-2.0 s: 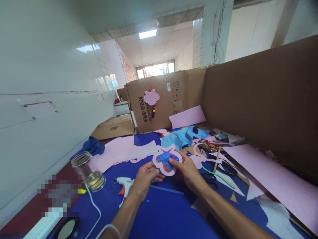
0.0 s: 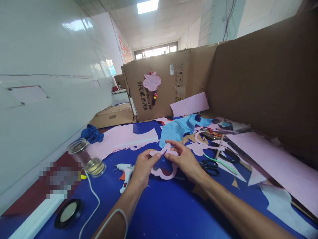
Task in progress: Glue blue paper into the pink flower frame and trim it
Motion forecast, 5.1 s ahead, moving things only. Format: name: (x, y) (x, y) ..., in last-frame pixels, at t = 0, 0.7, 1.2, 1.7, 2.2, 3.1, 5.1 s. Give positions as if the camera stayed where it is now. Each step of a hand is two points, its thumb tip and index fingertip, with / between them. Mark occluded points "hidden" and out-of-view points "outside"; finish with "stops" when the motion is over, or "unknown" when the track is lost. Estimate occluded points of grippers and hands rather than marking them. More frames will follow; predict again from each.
pink flower frame with blue film: (163, 163) (163, 162) (163, 162) (162, 161) (161, 159) (159, 154) (155, 150)
black-handled scissors: (207, 167) (207, 167) (207, 167) (207, 167) (207, 167) (207, 167) (200, 164)
left hand: (163, 153)/(160, 155) (159, 151)/(157, 154) (160, 151)/(157, 154) (160, 151)/(157, 154) (158, 150)/(155, 153) (155, 149)/(153, 152) (149, 146)/(150, 147)
right hand: (164, 154)/(164, 142) (168, 146)/(167, 140) (168, 149)/(168, 141) (168, 151)/(169, 142) (169, 147)/(169, 141) (166, 153)/(167, 145) (218, 168)/(198, 160)

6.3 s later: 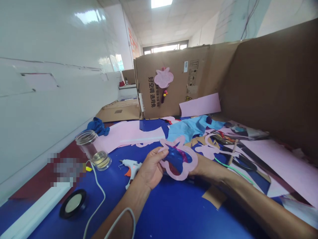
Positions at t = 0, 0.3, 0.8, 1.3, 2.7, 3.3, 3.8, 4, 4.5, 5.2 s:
pink flower frame with blue film: (178, 159) (177, 159) (178, 164) (178, 163) (173, 149) (166, 146) (156, 142) (155, 141) stops
black-handled scissors: (201, 159) (198, 156) (201, 143) (198, 146) (198, 144) (193, 148) (189, 148) (190, 149) (182, 152) (180, 154)
left hand: (170, 150)/(169, 151) (169, 150)/(167, 152) (175, 155)/(171, 158) (176, 155)/(173, 155) (172, 149)/(170, 144) (172, 149)/(167, 141) (159, 144)/(155, 136) (157, 143)/(153, 135) stops
right hand: (181, 177)/(180, 169) (191, 155)/(184, 150) (196, 152)/(193, 142) (192, 155)/(192, 143) (188, 149)/(191, 141) (183, 152)/(185, 145) (183, 154)/(182, 147) (183, 156)/(180, 148) (181, 158)/(176, 155) (180, 159)/(174, 155)

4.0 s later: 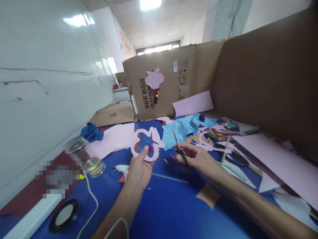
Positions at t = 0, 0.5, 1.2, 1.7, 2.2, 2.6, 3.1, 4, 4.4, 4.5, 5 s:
black-handled scissors: (180, 150) (173, 154) stops
right hand: (174, 157)/(173, 149) (171, 160)/(169, 156) (172, 161)/(167, 157) (172, 157)/(167, 155) (172, 157)/(167, 154) (169, 161)/(166, 155) stops

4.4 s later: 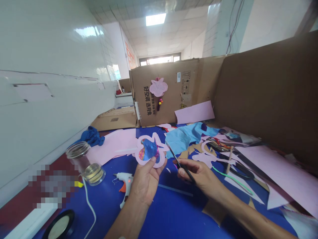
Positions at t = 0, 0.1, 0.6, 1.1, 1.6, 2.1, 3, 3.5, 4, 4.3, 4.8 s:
black-handled scissors: (178, 162) (178, 162) (178, 163) (177, 164) (175, 165) stops
left hand: (157, 156)/(151, 146) (156, 155)/(151, 146) (155, 155)/(149, 146) (152, 154)/(147, 145) (151, 153)/(144, 143) (150, 153)/(145, 144) stops
right hand: (176, 171)/(171, 166) (176, 171)/(171, 166) (176, 173)/(171, 167) (177, 174)/(171, 168) (175, 175)/(171, 170) (175, 177)/(171, 173) stops

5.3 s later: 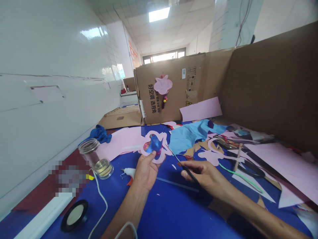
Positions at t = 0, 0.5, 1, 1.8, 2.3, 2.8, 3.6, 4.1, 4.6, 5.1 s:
pink flower frame with blue film: (155, 145) (155, 146) (155, 146) (166, 149) (172, 156) (167, 164) (160, 157) (162, 158) (161, 158) (166, 160)
black-handled scissors: (180, 163) (181, 164) (183, 159) (192, 151) (192, 153) (191, 155) (183, 160) (189, 160) (188, 163) (189, 166)
left hand: (158, 150)/(153, 141) (157, 150)/(153, 142) (156, 150)/(151, 141) (169, 155)/(165, 148) (167, 154)/(166, 147) (167, 157)/(165, 156) (160, 151)/(156, 150) (158, 151)/(156, 149) (157, 152)/(157, 148) (163, 155)/(162, 150)
right hand: (180, 173)/(176, 170) (181, 173)/(177, 171) (182, 167)/(178, 162) (186, 161)/(184, 150) (186, 164)/(188, 152) (188, 163)/(184, 153) (190, 172)/(182, 160) (188, 166)/(181, 161) (193, 172)/(183, 169) (192, 174)/(180, 168)

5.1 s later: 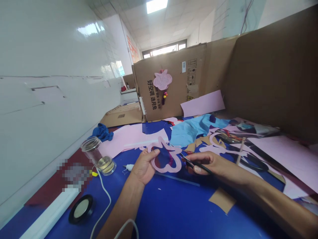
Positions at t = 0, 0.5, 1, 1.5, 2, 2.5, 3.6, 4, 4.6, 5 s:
pink flower frame with blue film: (165, 156) (168, 160) (170, 161) (170, 164) (169, 164) (167, 164) (172, 170) (170, 166) (168, 166) (166, 166)
black-handled scissors: (189, 161) (187, 163) (188, 164) (187, 164) (186, 165) (186, 166) stops
left hand: (162, 151)/(162, 146) (165, 152)/(165, 148) (168, 159)/(167, 153) (168, 155)/(169, 154) (168, 154)/(167, 153) (166, 153)/(164, 152) (172, 157)/(167, 156) (169, 154)/(162, 155) stops
right hand: (191, 169)/(180, 163) (189, 169)/(178, 164) (190, 171)/(179, 165) (189, 172)/(180, 169) (188, 173)/(183, 172) (190, 175)/(179, 169) (190, 175)/(181, 171) (190, 174)/(181, 172) (191, 175)/(182, 172) (191, 176)/(184, 176)

